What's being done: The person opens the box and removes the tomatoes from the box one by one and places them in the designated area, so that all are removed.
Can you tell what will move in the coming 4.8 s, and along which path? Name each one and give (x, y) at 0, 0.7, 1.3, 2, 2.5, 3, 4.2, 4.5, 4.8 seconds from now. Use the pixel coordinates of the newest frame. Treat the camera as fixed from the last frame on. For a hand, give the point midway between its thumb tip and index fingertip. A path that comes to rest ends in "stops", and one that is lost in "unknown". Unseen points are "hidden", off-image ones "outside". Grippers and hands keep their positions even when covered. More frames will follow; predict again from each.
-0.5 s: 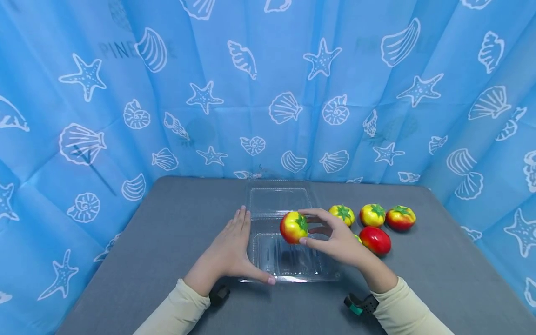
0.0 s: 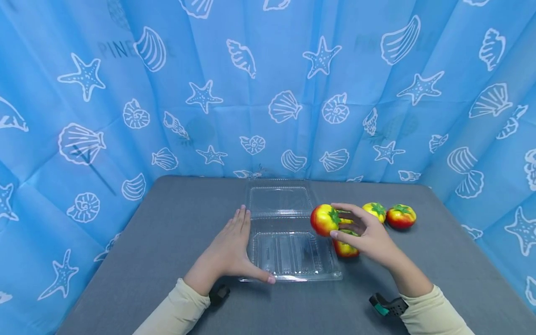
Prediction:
red and yellow tomato: (325, 220) (364, 215) (383, 215) (401, 222) (405, 228) (406, 233) (403, 237) stops
right hand: (336, 219) (376, 215) (396, 214) (415, 221) (418, 225) (418, 230) (415, 234) stops

